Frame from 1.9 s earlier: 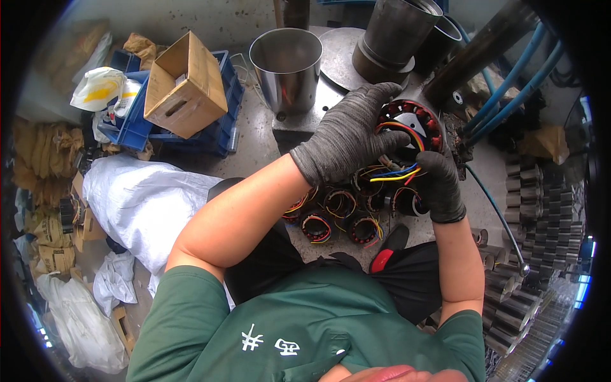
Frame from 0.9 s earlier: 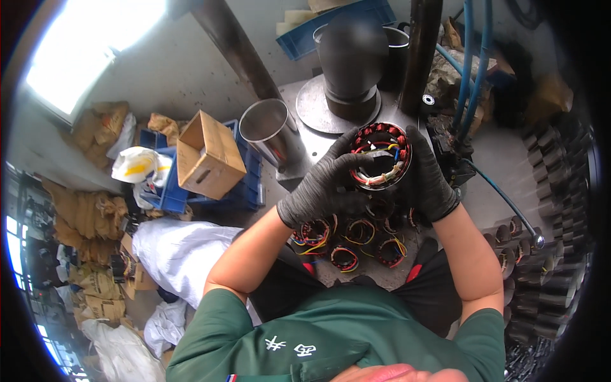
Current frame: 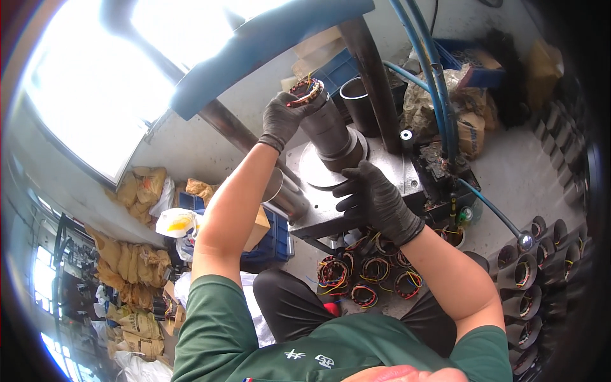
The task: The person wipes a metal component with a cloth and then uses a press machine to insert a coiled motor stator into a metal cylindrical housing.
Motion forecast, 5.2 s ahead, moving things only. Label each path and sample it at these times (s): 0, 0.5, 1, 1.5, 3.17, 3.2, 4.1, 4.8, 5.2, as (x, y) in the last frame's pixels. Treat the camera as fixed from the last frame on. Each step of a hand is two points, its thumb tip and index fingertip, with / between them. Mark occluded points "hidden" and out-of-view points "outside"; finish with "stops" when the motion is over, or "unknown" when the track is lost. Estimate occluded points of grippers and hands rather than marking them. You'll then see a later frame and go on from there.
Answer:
shiny steel cylindrical housing: (284, 194) (284, 194) (284, 194) (284, 194) (279, 84) (283, 81) (296, 75) (290, 92) (290, 92)
blue press lever with ball knob: (492, 205) (492, 205) (492, 205) (492, 205) (484, 163) (486, 164) (496, 170) (480, 214) (482, 217)
left hand: (313, 105)/(299, 102) (322, 111)/(312, 100) (322, 111)/(312, 95) (301, 112)/(303, 98) (259, 92)/(249, 92) (262, 87)/(252, 86) (288, 61)/(278, 64) (334, 190)/(324, 175) (317, 184)/(312, 178)
right hand: (365, 160)/(343, 176) (352, 177)/(336, 188) (338, 199)/(331, 201) (353, 225)/(348, 194) (519, 124)/(521, 111) (521, 124)/(523, 111) (522, 127)/(521, 119) (493, 270)/(495, 263) (492, 270)/(498, 267)

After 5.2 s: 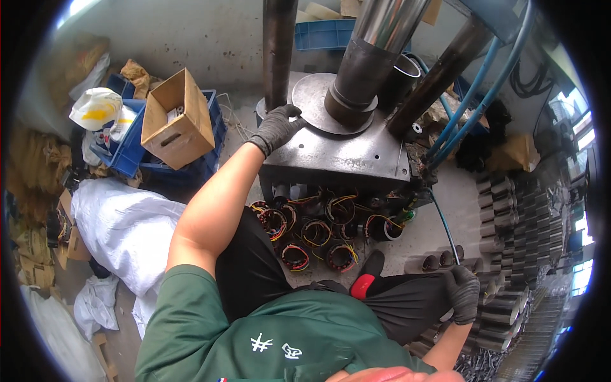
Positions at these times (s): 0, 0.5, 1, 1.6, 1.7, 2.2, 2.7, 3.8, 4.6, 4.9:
blue press lever with ball knob: (446, 227) (447, 226) (449, 227) (476, 189) (473, 194) (449, 225) stops
left hand: (304, 121)/(297, 111) (321, 162)/(317, 133) (340, 204)/(355, 183) (332, 180)/(332, 159) stops
right hand: (448, 273)/(452, 272) (455, 271)/(457, 271) (456, 271)/(458, 271) (524, 165)/(523, 159) (516, 179)/(515, 172) (456, 275)/(454, 267) (460, 271)/(456, 264) (460, 270)/(456, 267) (457, 276)/(455, 271) (458, 273)/(458, 259)

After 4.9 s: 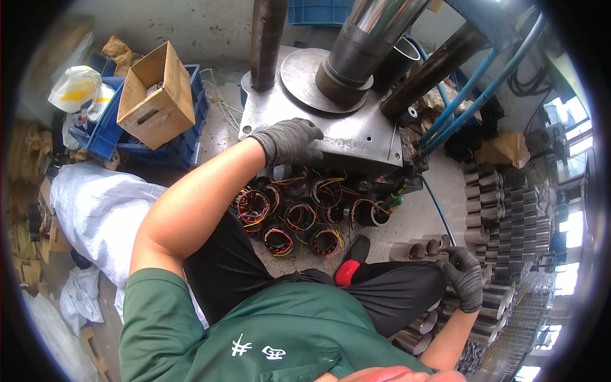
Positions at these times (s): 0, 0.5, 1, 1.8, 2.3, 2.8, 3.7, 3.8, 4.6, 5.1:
blue press lever with ball knob: (440, 212) (470, 180) (437, 217) (438, 216) (442, 212) (442, 214) (441, 211) (441, 213) (442, 214) (442, 208)
right hand: (448, 264)/(449, 251) (522, 163)/(524, 154) (439, 269)/(440, 267) (441, 267)/(442, 264) (452, 262)/(449, 252) (451, 262)/(446, 255) (452, 261)/(447, 255) (452, 261)/(446, 255) (451, 262)/(445, 254) (456, 258)/(451, 250)

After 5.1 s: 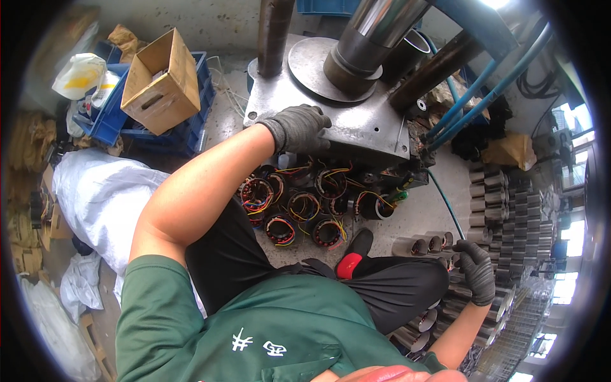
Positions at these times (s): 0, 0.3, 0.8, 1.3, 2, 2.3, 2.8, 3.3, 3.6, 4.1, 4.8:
shiny steel cylindrical housing: (388, 19) (388, 19) (388, 19) (388, 19) (388, 19) (388, 19) (388, 19) (388, 19) (388, 19) (390, 15) (378, 122)
dark metal guide sleeve: (361, 51) (361, 51) (361, 51) (361, 51) (361, 51) (361, 51) (361, 51) (361, 51) (361, 51) (361, 51) (356, 70)
blue press lever with ball knob: (448, 204) (448, 205) (450, 204) (480, 175) (478, 168) (476, 167) (477, 169) (467, 190) (457, 206) stops
left hand: (324, 146)/(325, 124) (324, 146)/(324, 124) (323, 146)/(324, 124) (335, 149)/(344, 125) (355, 189)/(379, 169) (356, 156)/(367, 127) (362, 160)/(372, 129) (358, 183)/(371, 155) (370, 195)/(373, 180) (381, 153)/(380, 135) (349, 114)/(352, 99)
right hand: (460, 256)/(455, 248) (459, 258)/(453, 250) (464, 253)/(459, 245) (534, 155)/(536, 145) (524, 135)/(525, 134) (522, 135)/(523, 134) (521, 137)/(523, 136) (514, 192)/(514, 188) (484, 173)/(493, 150) outside (365, 166)/(362, 158)

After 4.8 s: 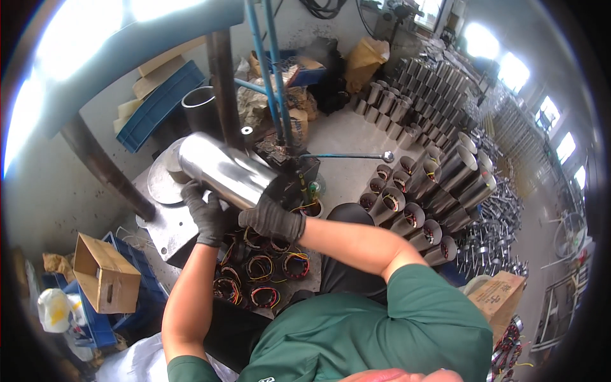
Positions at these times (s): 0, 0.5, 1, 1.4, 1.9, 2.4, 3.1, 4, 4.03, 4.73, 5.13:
shiny steel cylindrical housing: (232, 175) (250, 205) (257, 205) (305, 237) (404, 169) (453, 237) hidden hidden hidden hidden hidden
dark metal guide sleeve: (185, 164) (215, 171) (212, 176) (225, 182) (206, 185) (212, 188) (218, 188) (205, 128) (204, 124) (188, 118) (173, 139)
left hand: (211, 192)/(201, 182) (223, 158)/(217, 163) (219, 153)/(206, 161) (214, 147)/(216, 150) (189, 150)/(178, 148) (191, 152)/(182, 158) (186, 187)/(173, 186) (194, 151)/(200, 148) (195, 149)/(202, 145) (154, 184)/(157, 177) (133, 217)/(129, 210)
right hand: (242, 215)/(238, 211) (272, 206)/(264, 210) (284, 205)/(276, 207) (327, 231)/(311, 225) (407, 165)/(400, 163) (452, 230)/(452, 223) (357, 210)/(347, 196) (213, 147)/(200, 143) (215, 141)/(203, 141) (175, 100)/(163, 94) (224, 270)/(203, 266)

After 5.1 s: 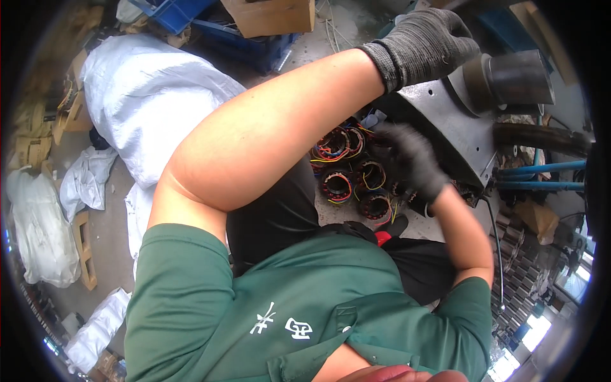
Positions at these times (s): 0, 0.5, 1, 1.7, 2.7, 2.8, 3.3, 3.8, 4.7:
wound motor stator with coloured wires: (331, 144) (326, 155) (423, 166) (508, 197) (500, 158) (499, 154) (501, 136) (500, 121) (495, 126)
left hand: (479, 57)/(474, 42) (479, 71)/(466, 53) (479, 86)/(468, 70) (485, 197)/(494, 165) (489, 157)/(484, 131) (487, 152)/(483, 125) (487, 139)/(490, 108) (486, 129)/(484, 98) (481, 131)/(486, 121)
right hand: (387, 157)/(385, 130) (333, 160)/(316, 142) (430, 163)/(427, 138) (516, 198)/(511, 187) (498, 157)/(498, 155) (488, 154)/(496, 155) (486, 162)/(491, 155) (501, 180)/(508, 172) (503, 204)/(506, 188)

